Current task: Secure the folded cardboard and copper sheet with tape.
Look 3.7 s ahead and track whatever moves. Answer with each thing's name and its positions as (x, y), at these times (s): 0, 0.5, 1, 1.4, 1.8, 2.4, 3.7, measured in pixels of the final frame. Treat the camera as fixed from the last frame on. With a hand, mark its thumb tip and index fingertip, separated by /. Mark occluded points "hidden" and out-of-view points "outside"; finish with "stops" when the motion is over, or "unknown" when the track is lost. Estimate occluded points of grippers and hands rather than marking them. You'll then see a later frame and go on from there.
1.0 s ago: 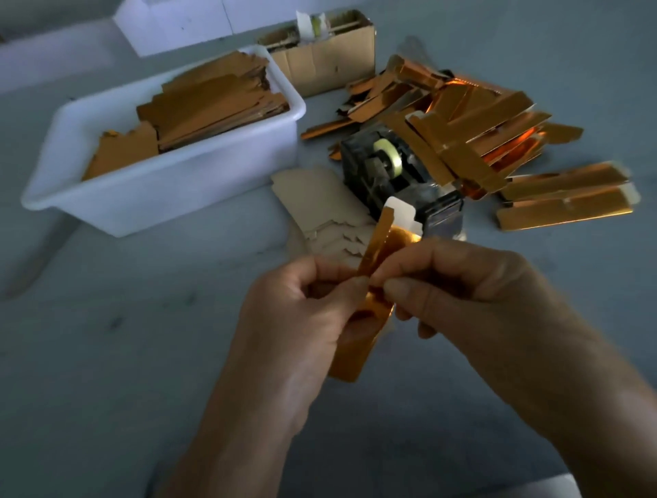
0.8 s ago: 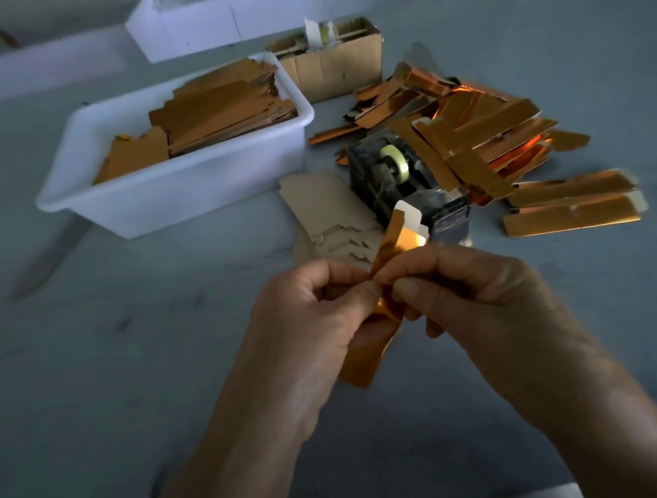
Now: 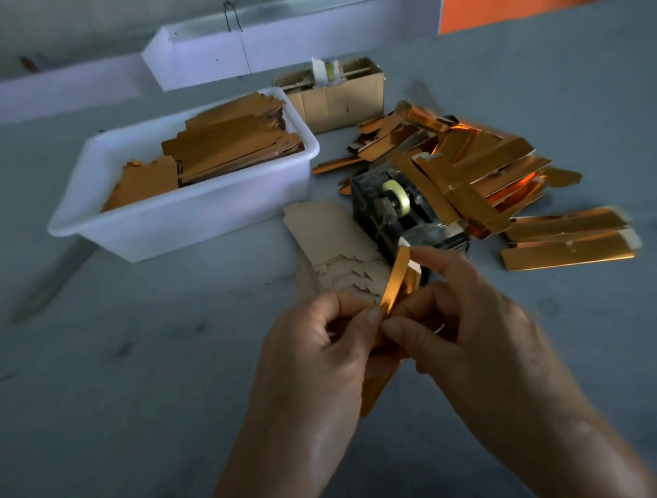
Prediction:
folded copper cardboard sleeve: (388, 323) (392, 308) (390, 274) (382, 229) (374, 222) (402, 196) (457, 191)
flat brown cardboard cutout: (326, 234) (326, 234) (326, 234) (326, 234) (326, 234) (326, 229) (299, 261)
left hand: (382, 303)/(405, 309) (383, 300)/(400, 302) (386, 277)/(401, 285) (400, 232)/(390, 235) (354, 223)/(338, 208) (371, 262)/(359, 238) (335, 284)/(310, 291)
right hand: (373, 328)/(393, 247) (369, 308)/(397, 209) (359, 292)/(397, 200) (383, 249)/(386, 185) (365, 227)/(367, 166) (396, 169)/(401, 116) (453, 164)/(466, 149)

